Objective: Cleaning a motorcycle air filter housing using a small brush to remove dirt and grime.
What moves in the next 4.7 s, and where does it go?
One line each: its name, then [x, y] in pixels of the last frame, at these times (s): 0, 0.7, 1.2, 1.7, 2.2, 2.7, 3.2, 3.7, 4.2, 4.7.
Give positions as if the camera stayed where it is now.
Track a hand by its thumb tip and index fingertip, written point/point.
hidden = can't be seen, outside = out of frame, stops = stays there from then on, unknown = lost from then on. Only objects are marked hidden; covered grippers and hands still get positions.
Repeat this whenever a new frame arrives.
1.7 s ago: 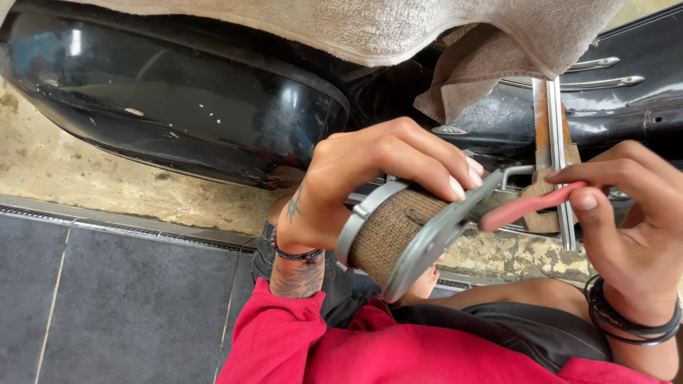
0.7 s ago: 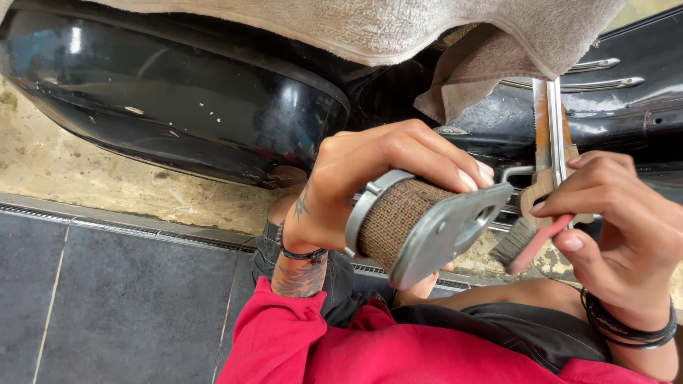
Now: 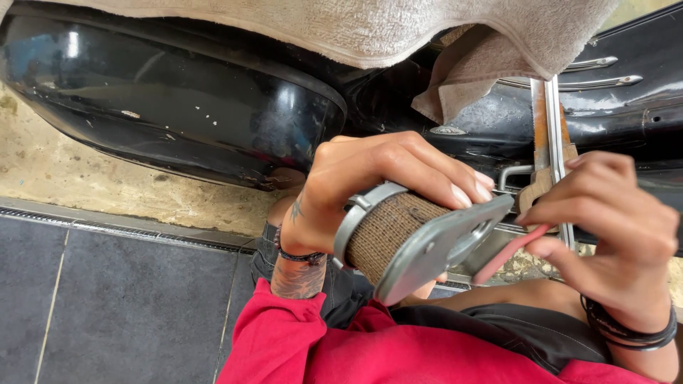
oval metal air filter with brown mesh: [416, 240] [416, 243] [419, 248] [414, 249] [412, 247] [428, 251] [424, 257] [445, 237] [461, 230] [457, 246]
small red-handled brush: [518, 247] [531, 234] [515, 251] [547, 215] [523, 238] [503, 258] [532, 233] [561, 233] [516, 245] [514, 254]
left hand: [448, 288]/[456, 203] [446, 287]/[456, 205] [440, 289]/[457, 219] [437, 293]/[453, 221] [435, 292]/[452, 218] [447, 275]/[469, 220] [444, 280]/[465, 225] [452, 297]/[475, 215] [474, 275]/[472, 203] [462, 300]/[460, 224]
right hand: [515, 243]/[529, 223] [524, 236]/[539, 215] [516, 247]/[529, 221] [535, 224]/[548, 201] [515, 238]/[531, 214] [505, 252]/[523, 227] [528, 231]/[545, 207] [565, 227]/[583, 207] [522, 246]/[525, 232] [515, 251]/[509, 234]

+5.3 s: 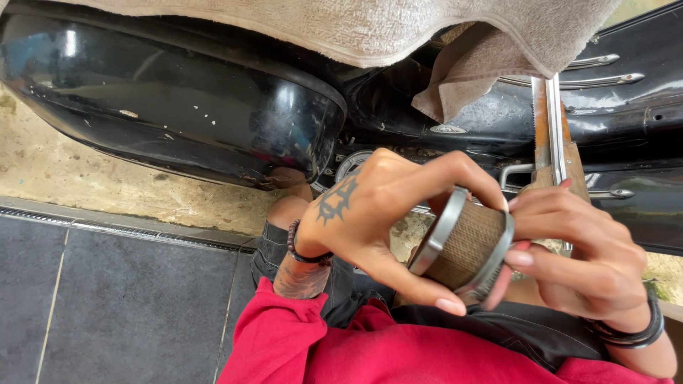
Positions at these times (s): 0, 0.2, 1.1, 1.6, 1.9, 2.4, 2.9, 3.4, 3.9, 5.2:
oval metal air filter with brown mesh: [466, 245] [458, 254] [453, 207] [446, 209] [448, 212] [444, 212] [442, 221] [445, 220] [446, 217] [438, 240]
small red-handled brush: [506, 274] [526, 266] [474, 232] [450, 247] [441, 255] [469, 244] [476, 248] [446, 259] [477, 244] [511, 253]
left hand: [457, 306]/[487, 208] [445, 302]/[489, 220] [451, 208]/[491, 163] [440, 213]/[484, 167] [440, 219]/[484, 175] [434, 222]/[481, 176] [436, 230]/[477, 187] [437, 226]/[481, 184] [440, 229]/[482, 183] [430, 256]/[468, 208]
right hand: [520, 254]/[512, 254] [534, 244]/[532, 245] [504, 229]/[487, 222] [477, 272]/[470, 231] [496, 256]/[463, 240] [501, 243]/[493, 223] [485, 273]/[486, 235] [492, 251]/[477, 240] [499, 242]/[495, 225] [502, 246]/[516, 222]

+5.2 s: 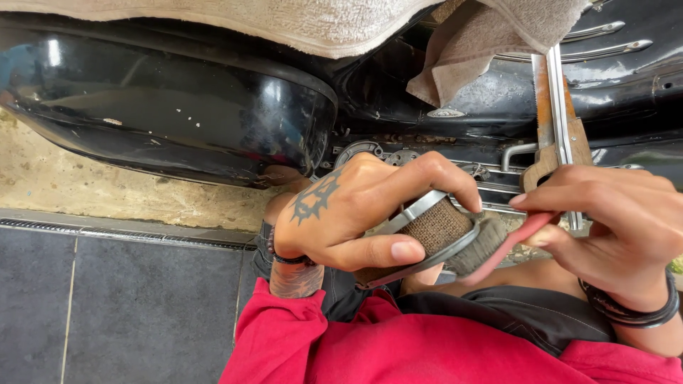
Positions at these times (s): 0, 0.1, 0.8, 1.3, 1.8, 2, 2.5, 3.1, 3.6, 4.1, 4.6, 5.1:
oval metal air filter with brown mesh: [427, 235] [431, 227] [430, 224] [435, 205] [415, 200] [416, 207] [386, 194] [465, 173] [512, 231] [444, 212] [406, 200] [237, 360]
small red-handled brush: [510, 242] [478, 251] [485, 239] [496, 210] [474, 223] [476, 226] [479, 204] [588, 255] [659, 257] [639, 208] [497, 219] [345, 254]
left hand: [419, 252]/[458, 199] [423, 246]/[464, 193] [423, 269]/[470, 175] [451, 278]/[460, 173] [434, 279]/[433, 164] [439, 290]/[439, 172] [399, 279]/[371, 142] [436, 207]/[406, 105] [446, 273]/[505, 173] [437, 270]/[489, 194] [415, 259]/[452, 172] outside/[225, 325]
right hand: [500, 235]/[514, 210] [486, 242]/[500, 224] [488, 232]/[500, 201] [497, 219]/[489, 210] [496, 231]/[475, 226] [500, 234]/[479, 228] [500, 219]/[474, 205] [540, 224]/[553, 177] [551, 253]/[586, 176] [615, 218]/[629, 184] [519, 225]/[527, 204] [389, 230]/[342, 232]

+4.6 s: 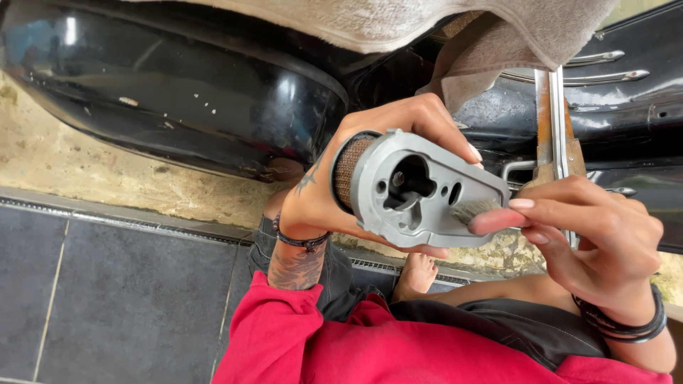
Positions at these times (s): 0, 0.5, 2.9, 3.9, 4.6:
oval metal air filter with brown mesh: [418, 190] [245, 340] outside [396, 274] [392, 210]
small red-handled brush: [499, 220] [350, 247] [368, 245] [426, 254] [472, 218]
left hand: [424, 246]/[463, 165] [283, 374]/[236, 303] outside [428, 309]/[362, 249] [399, 249]/[367, 197]
right hand: [520, 226]/[529, 205] [396, 225]/[350, 223] [385, 227]/[379, 217] [483, 231]/[454, 229] [552, 244]/[540, 229]

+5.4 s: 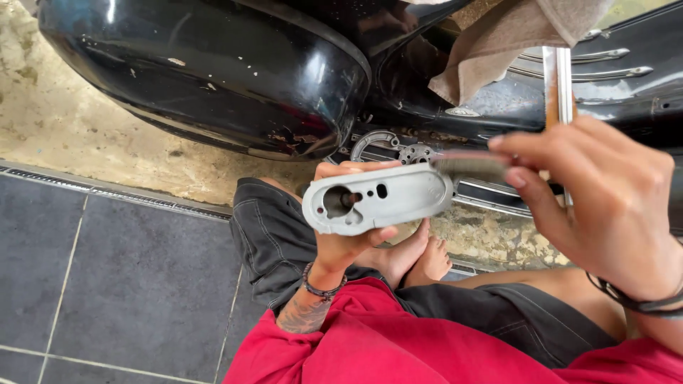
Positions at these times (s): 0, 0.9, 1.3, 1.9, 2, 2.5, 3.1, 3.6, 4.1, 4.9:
oval metal air filter with brown mesh: [378, 198] [393, 235] [396, 232] [400, 232] [411, 237] [424, 239] [378, 227] [401, 237] [376, 224] [380, 262]
small red-handled brush: [486, 161] [497, 229] [554, 197] [461, 226] [438, 229] [448, 229] [479, 224] [472, 231] [440, 247] [469, 280]
left hand: [396, 236]/[357, 180] [409, 266]/[376, 208] [405, 265]/[376, 205] [416, 268]/[380, 202] [428, 274]/[397, 209] [436, 275]/[407, 210] [394, 263]/[366, 203] [406, 282]/[392, 209] [363, 268]/[362, 194] [393, 301]/[368, 233]
right hand: [517, 169]/[508, 136] [493, 222]/[522, 218] [575, 220]/[540, 189] [513, 238]/[490, 218] [493, 243]/[469, 225] [517, 246]/[481, 223] [546, 246]/[504, 219] [540, 250]/[498, 222] [498, 287]/[462, 245] [492, 288]/[481, 272]

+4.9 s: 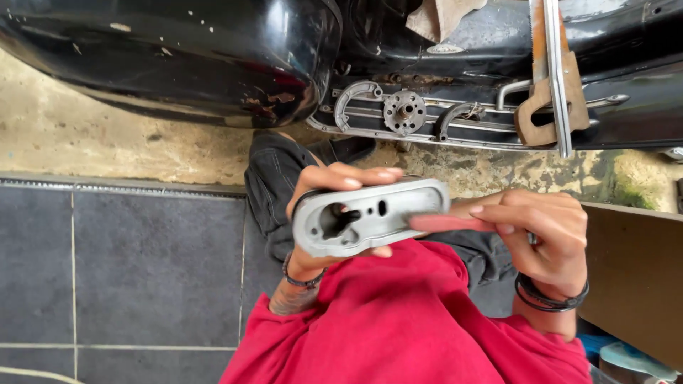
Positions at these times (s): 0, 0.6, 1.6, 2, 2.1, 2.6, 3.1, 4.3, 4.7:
oval metal air filter with brown mesh: [370, 217] [420, 206] [433, 210] [442, 196] [426, 187] [429, 163] [407, 174] [393, 186] [406, 181]
small red-handled brush: [464, 223] [496, 209] [464, 218] [461, 213] [494, 177] [449, 188] [467, 164] [440, 170] [450, 173]
left hand: [387, 254]/[354, 188] [428, 245]/[409, 176] [447, 243]/[434, 185] [444, 221]/[436, 178] [434, 213]/[418, 170] [440, 196]/[418, 151] [429, 204]/[405, 159] [419, 213]/[397, 164] [429, 212]/[407, 155]
right hand: [488, 229]/[476, 214] [506, 200]/[521, 180] [480, 206]/[491, 199] [476, 196]/[492, 191] [513, 172]/[527, 172] [471, 194]/[476, 192] [477, 179]/[484, 178] [456, 181]/[453, 173] [467, 175]/[461, 170]

